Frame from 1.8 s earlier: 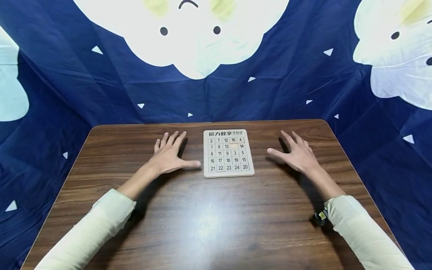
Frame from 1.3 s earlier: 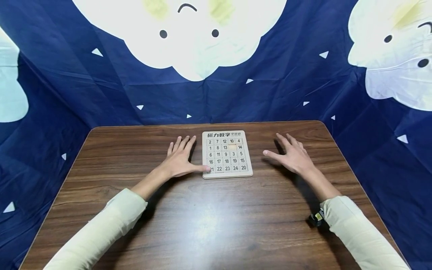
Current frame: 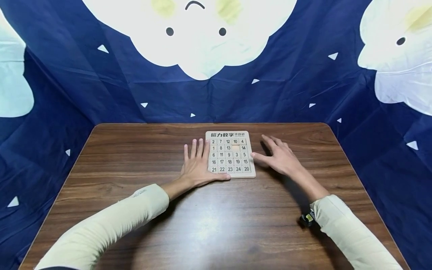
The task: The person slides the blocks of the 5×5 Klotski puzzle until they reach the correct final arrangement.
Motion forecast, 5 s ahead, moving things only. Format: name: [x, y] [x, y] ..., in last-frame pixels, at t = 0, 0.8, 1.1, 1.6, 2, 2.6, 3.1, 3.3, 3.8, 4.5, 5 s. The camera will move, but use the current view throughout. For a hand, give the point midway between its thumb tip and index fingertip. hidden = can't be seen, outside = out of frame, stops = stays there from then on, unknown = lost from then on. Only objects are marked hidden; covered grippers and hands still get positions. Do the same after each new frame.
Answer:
right hand: [253, 144] [235, 150] [229, 149] [225, 153] [224, 150] [225, 148] [218, 146] [216, 146] [223, 145] [210, 146] [213, 146]

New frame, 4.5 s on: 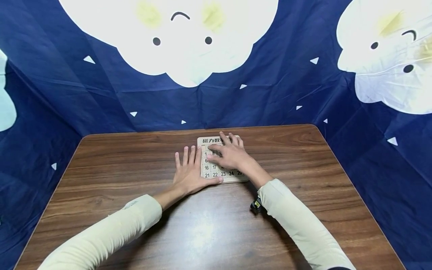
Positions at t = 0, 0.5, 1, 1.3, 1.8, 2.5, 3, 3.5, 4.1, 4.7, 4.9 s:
right hand: [202, 152] [204, 151] [199, 158] [199, 153] [210, 160] [200, 161] [216, 157] [219, 159] [209, 161] [219, 159] [215, 159]

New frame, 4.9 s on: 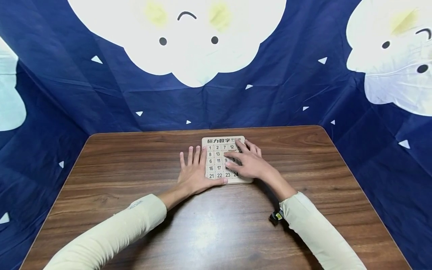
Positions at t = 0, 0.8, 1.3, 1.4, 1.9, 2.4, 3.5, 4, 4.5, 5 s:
right hand: [219, 160] [228, 160] [222, 165] [222, 165] [230, 164] [222, 159] [220, 154] [224, 150] [221, 151] [227, 156]

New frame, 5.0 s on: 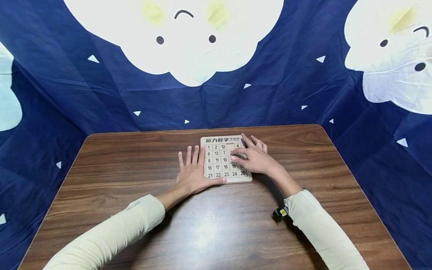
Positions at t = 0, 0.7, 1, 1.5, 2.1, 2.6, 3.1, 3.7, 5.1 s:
number 3 tile: [232, 152] [230, 146] [230, 146] [230, 146] [230, 146] [230, 146] [231, 147] [224, 146] [224, 146]

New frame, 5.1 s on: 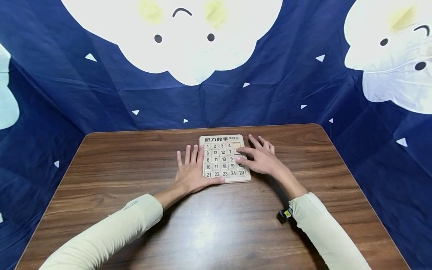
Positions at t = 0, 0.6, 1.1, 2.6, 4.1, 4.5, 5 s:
right hand: [232, 155] [233, 156] [233, 157] [230, 161] [214, 164] [220, 164] [205, 165]

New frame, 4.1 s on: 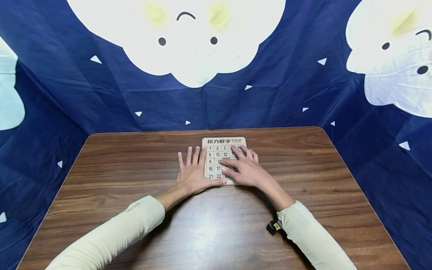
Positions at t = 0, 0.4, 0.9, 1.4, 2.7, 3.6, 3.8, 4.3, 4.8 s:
number 6 tile: [210, 161] [210, 161] [212, 162] [219, 161] hidden hidden hidden [218, 161] [218, 161]
right hand: [216, 166] [221, 165] [207, 166] [215, 165] [204, 164] [205, 158] [206, 160] [212, 151] [206, 152]

